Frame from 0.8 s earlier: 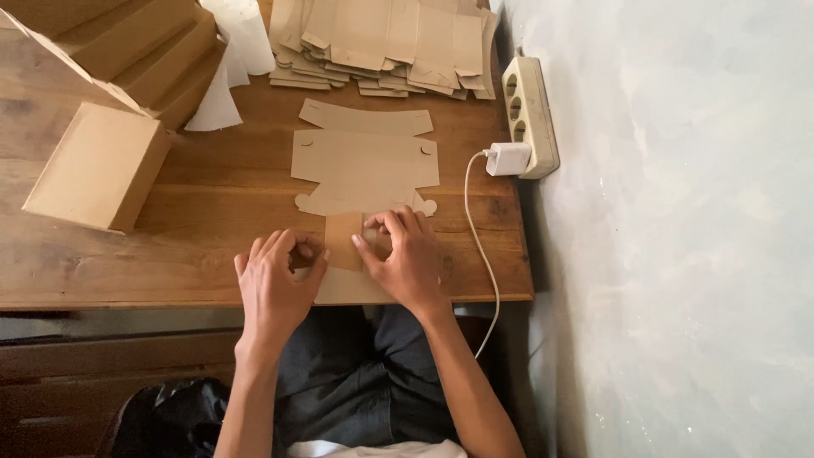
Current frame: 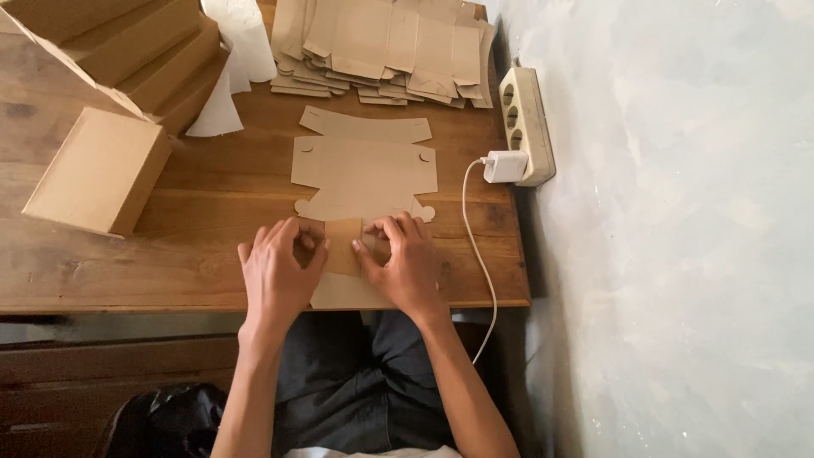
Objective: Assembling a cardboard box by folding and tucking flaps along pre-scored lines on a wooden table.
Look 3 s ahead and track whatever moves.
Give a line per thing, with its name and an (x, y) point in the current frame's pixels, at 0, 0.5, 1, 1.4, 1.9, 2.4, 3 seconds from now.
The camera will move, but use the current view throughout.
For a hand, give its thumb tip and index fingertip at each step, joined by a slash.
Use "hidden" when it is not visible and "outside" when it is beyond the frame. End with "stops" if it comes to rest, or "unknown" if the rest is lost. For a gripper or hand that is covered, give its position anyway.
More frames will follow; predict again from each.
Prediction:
left hand: (325, 249)/(315, 248) (324, 260)/(316, 258) (329, 230)/(319, 221) (326, 253)/(313, 253) (327, 254)/(312, 252) (323, 235)/(316, 227) (310, 237)/(301, 235)
right hand: (353, 244)/(368, 235) (357, 245)/(369, 235) (357, 245)/(366, 233) (356, 244)/(368, 235) (355, 244)/(368, 235) (347, 247)/(366, 234) (326, 239)/(338, 228)

